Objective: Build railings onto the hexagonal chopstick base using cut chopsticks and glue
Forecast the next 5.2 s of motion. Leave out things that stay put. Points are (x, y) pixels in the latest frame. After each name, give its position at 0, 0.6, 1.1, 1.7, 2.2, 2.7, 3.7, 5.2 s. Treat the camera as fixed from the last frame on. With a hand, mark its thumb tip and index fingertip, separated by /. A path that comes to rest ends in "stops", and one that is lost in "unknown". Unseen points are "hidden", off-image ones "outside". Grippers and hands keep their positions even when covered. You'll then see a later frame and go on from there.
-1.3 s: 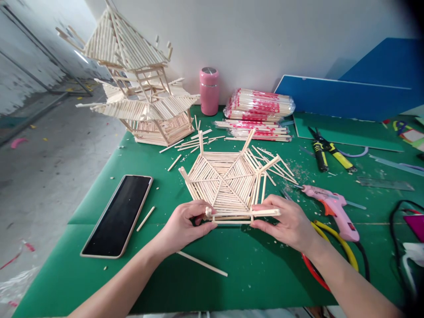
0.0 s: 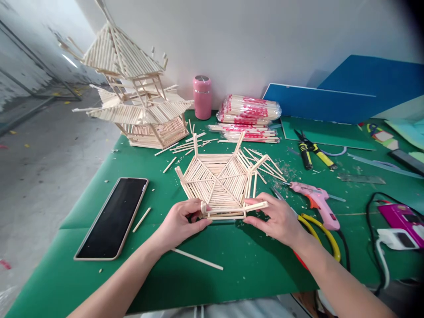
hexagonal chopstick base with posts: (217, 179) (217, 181) (215, 183) (214, 189) (215, 189) (217, 183) (221, 189) (218, 188)
right hand: (248, 220)/(245, 204) (246, 219)/(244, 208) (262, 232)/(262, 232) (252, 237)/(251, 245) (249, 226)/(256, 217) (246, 221)/(251, 212) (262, 220)/(263, 212) (206, 276)/(204, 275)

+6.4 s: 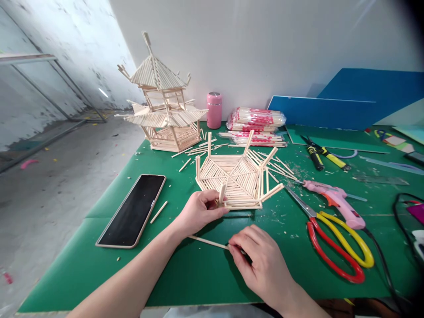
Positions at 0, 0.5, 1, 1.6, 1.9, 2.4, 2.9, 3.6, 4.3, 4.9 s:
right hand: (235, 248)/(232, 252) (265, 211)/(272, 196) (260, 208)/(263, 200) (260, 208)/(262, 199) (260, 207)/(262, 199) (260, 207)/(262, 198) (260, 207)/(262, 198) (260, 207)/(262, 198) (260, 208)/(263, 197) (262, 208)/(267, 197)

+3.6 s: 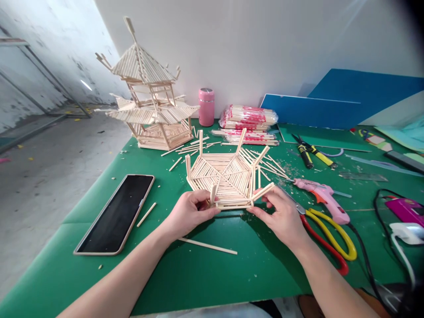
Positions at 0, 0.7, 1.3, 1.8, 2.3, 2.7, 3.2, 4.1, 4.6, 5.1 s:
short cut chopstick piece: hidden hidden hidden hidden hidden hidden hidden (245, 240) (268, 216) (264, 217)
left hand: (219, 210)/(218, 206) (219, 211)/(219, 204) (220, 210)/(217, 204) (215, 209)/(212, 191) (182, 151)/(180, 152) unknown
right hand: (252, 206)/(253, 198) (252, 208)/(254, 197) (254, 208)/(259, 197) (263, 208)/(267, 196) (243, 244)/(244, 258) (240, 234)/(241, 247) (238, 233)/(240, 247) (247, 243)/(245, 248) (269, 218)/(269, 217) (267, 217)/(264, 219)

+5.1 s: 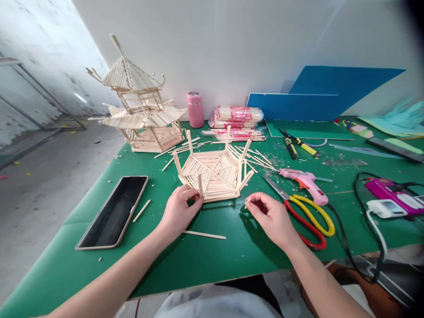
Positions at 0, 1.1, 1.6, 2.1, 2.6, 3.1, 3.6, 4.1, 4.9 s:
hexagonal chopstick base with posts: (211, 171) (213, 160) (211, 160) (211, 161) (212, 161) (212, 162) (212, 163) (211, 164) (208, 167)
short cut chopstick piece: (248, 203) (251, 150) (246, 150) (245, 151) (246, 152) (246, 155) (248, 161) (256, 168) (237, 186)
left hand: (202, 198)/(202, 203) (207, 163)/(204, 175) (207, 163)/(205, 175) (207, 163)/(204, 175) (206, 165)/(205, 176) (206, 166)/(204, 178) (205, 168)/(202, 181) (206, 169)/(202, 183) (193, 174)/(190, 179)
right hand: (249, 203)/(248, 206) (254, 151)/(252, 149) (251, 152)/(246, 149) (248, 154)/(245, 149) (248, 157)/(246, 151) (249, 159)/(247, 155) (250, 164)/(250, 161) (264, 163)/(260, 165) (245, 183)/(242, 183)

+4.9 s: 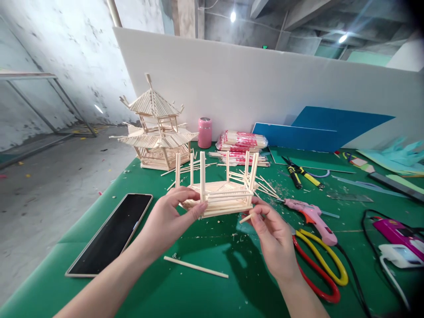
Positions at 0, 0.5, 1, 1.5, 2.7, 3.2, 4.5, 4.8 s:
short cut chopstick piece: (246, 218) (246, 218) (244, 223) (243, 222) hidden (261, 214) (257, 212) (256, 211)
left hand: (205, 203)/(200, 207) (224, 216)/(228, 208) (223, 209)/(224, 217) (227, 210)/(225, 223) (224, 211)/(223, 225) (224, 208)/(222, 224) (227, 207)/(228, 220) (227, 207)/(228, 220)
right hand: (255, 216)/(252, 216) (254, 217)/(250, 218) (251, 221)/(247, 223) (251, 221)/(245, 222) (262, 211)/(258, 215) (243, 208)/(243, 209) (242, 205)/(239, 207) (241, 205)/(239, 205)

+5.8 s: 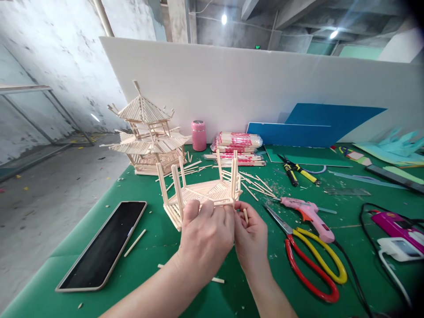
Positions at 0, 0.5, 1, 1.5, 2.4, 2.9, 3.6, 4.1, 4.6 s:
hexagonal chopstick base with posts: (201, 198) (202, 197) (203, 198) (212, 202) (221, 209) (225, 210) (223, 208) stops
short cut chopstick piece: (246, 216) (246, 216) (248, 215) (257, 226) (265, 231) (265, 228) (260, 230) stops
left hand: (219, 212)/(221, 225) (218, 211)/(221, 224) (225, 228)/(230, 221) (224, 202)/(230, 209) (248, 212)/(248, 224) (250, 223)/(247, 225) (249, 218)/(241, 225) (248, 217)/(240, 226) (249, 217)/(237, 227)
right hand: (230, 208)/(229, 211) (231, 209)/(229, 210) (234, 207)/(232, 206) (242, 219)/(240, 219) (249, 225)/(247, 225) (251, 221)/(248, 220) (245, 223)/(243, 222) (244, 224)/(242, 222) (242, 225)/(240, 223)

